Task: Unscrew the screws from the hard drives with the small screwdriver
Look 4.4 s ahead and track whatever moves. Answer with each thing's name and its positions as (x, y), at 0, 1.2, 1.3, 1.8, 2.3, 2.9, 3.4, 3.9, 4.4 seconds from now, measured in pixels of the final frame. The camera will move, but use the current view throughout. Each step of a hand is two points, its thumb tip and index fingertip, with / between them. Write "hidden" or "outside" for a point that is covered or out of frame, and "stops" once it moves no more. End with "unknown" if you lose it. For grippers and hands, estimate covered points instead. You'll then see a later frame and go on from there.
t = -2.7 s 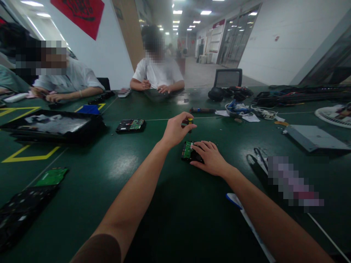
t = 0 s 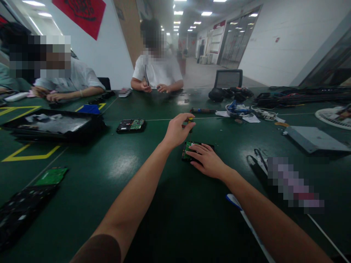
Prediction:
left hand: (192, 123)/(196, 117) (192, 119)/(192, 120) (191, 119)/(191, 121) (188, 118)/(191, 121) (190, 118)/(191, 121) (187, 118)/(190, 119) (192, 117)/(191, 120) (189, 117)/(188, 120) (189, 118)/(190, 120)

